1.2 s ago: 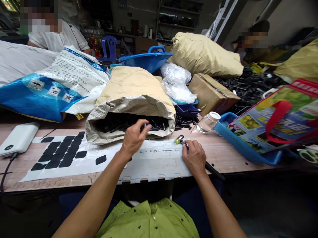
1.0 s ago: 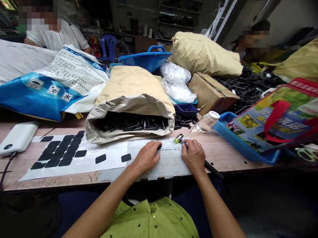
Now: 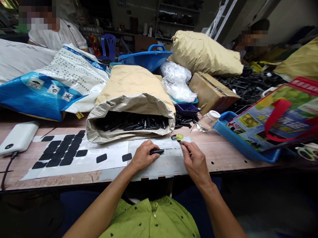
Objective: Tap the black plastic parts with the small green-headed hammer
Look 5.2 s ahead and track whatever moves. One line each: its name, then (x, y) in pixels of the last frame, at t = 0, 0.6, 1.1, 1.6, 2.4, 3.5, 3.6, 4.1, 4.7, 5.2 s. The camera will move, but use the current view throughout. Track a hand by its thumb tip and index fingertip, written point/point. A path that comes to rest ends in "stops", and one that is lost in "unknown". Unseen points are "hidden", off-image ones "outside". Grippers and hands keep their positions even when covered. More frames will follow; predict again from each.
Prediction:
small green-headed hammer: (179, 140) (167, 150) (170, 145) (182, 142) (183, 142) (183, 143) (183, 142) (183, 141) (169, 149) (162, 151)
black plastic part: hidden hidden hidden hidden hidden (159, 143) (158, 150) (157, 151) stops
left hand: (158, 154)/(160, 150) (158, 154)/(161, 150) (158, 154)/(159, 150) (158, 153)/(159, 149) (154, 197)/(157, 186) (158, 143)/(158, 142) (158, 151)/(158, 150) stops
right hand: (184, 146)/(180, 143) (173, 155)/(168, 151) (175, 151)/(171, 146) (186, 146)/(185, 142) (186, 146)/(186, 142) (186, 146)/(185, 142) (186, 146)/(185, 142) (187, 145)/(185, 141) (174, 156)/(169, 147) (168, 156)/(163, 150)

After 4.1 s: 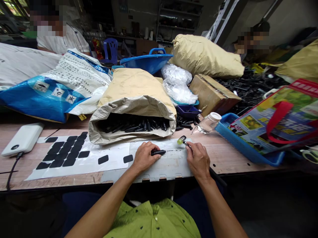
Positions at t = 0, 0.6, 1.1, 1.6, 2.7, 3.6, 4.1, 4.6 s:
small green-headed hammer: (184, 142) (170, 150) (163, 152) (182, 143) (182, 143) (182, 144) (181, 144) (178, 143)
right hand: (188, 146)/(186, 142) (175, 157)/(170, 149) (168, 157)/(163, 151) (185, 147)/(184, 143) (185, 148)/(184, 143) (185, 147)/(184, 143) (185, 147)/(184, 143) (183, 147)/(179, 143)

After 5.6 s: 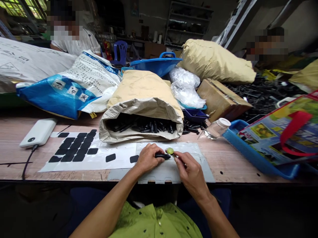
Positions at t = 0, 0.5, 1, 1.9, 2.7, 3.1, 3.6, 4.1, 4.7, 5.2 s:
small green-headed hammer: (171, 153) (186, 145) (186, 144) (186, 144) (186, 145) (186, 145) (177, 154) (173, 152) (185, 148) (185, 148)
black plastic part: (162, 156) (163, 156) (175, 206) hidden hidden hidden hidden hidden hidden hidden
left hand: (162, 159)/(164, 155) (164, 159)/(164, 155) (174, 207)/(175, 203) (143, 121)/(139, 127) (163, 159)/(165, 156) stops
right hand: (178, 158)/(173, 152) (190, 148)/(188, 144) (189, 148)/(189, 144) (190, 148)/(189, 144) (189, 148)/(189, 144) (191, 148)/(189, 144) (182, 159)/(177, 155) (177, 159)/(173, 153) (189, 152)/(187, 147) (190, 153)/(188, 148)

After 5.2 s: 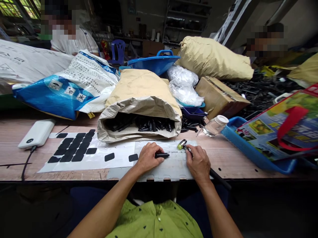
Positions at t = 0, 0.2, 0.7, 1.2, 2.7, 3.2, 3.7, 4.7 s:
small green-headed hammer: (184, 146) (184, 146) (185, 146) (184, 146) (177, 149) (172, 153) (175, 148) (185, 146)
black plastic part: (162, 155) (165, 172) hidden hidden hidden hidden hidden hidden
black plastic part: hidden hidden hidden hidden (161, 154) (161, 154) (161, 154) (169, 184)
left hand: (162, 158)/(163, 154) (166, 176)/(168, 171) (156, 201)/(158, 192) (134, 128)/(134, 127) (161, 157)/(162, 153) (162, 157)/(163, 153) (162, 157)/(162, 153) (169, 186)/(171, 181)
right hand: (189, 151)/(187, 146) (188, 151)/(187, 146) (188, 151)/(187, 146) (188, 151)/(187, 146) (183, 154)/(178, 147) (178, 158)/(172, 151) (180, 153)/(176, 146) (188, 149)/(187, 144)

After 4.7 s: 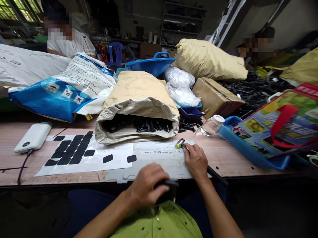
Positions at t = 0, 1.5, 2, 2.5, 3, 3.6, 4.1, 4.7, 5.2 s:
small green-headed hammer: (183, 145) (182, 145) (183, 145) (174, 151) (170, 153) (181, 146) stops
black plastic part: hidden (133, 132) (160, 154) (160, 154) (159, 154) (159, 155) (159, 155) (168, 199) hidden
left hand: (168, 186)/(170, 180) (136, 133)/(134, 131) (161, 157)/(161, 153) (161, 158)/(162, 154) (161, 158)/(162, 154) (158, 159)/(161, 154) (160, 158)/(161, 154) (168, 202)/(169, 199) (159, 203)/(162, 192)
right hand: (186, 149)/(184, 144) (186, 149)/(184, 144) (187, 149)/(185, 144) (179, 155)/(175, 149) (173, 157)/(169, 151) (185, 149)/(182, 144) stops

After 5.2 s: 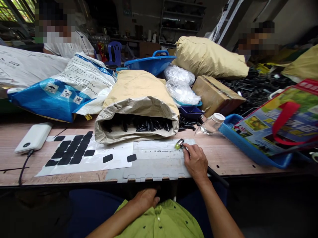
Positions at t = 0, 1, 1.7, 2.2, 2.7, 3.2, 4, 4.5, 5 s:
small green-headed hammer: (182, 145) (182, 146) (182, 146) (171, 149) (166, 150) (181, 144) stops
black plastic part: hidden hidden (158, 153) (158, 153) (158, 152) (158, 154) (160, 156) (164, 195) hidden
left hand: (159, 202)/(163, 190) (144, 134)/(142, 131) (158, 155)/(159, 152) (159, 156)/(160, 152) (159, 155)/(160, 152) (157, 157)/(160, 152) (161, 160)/(161, 157) (164, 197)/(163, 196) (151, 140)/(150, 145)
right hand: (186, 150)/(184, 144) (185, 149)/(184, 144) (186, 149)/(184, 144) (176, 153)/(171, 147) (170, 155)/(165, 149) (185, 147)/(181, 143) stops

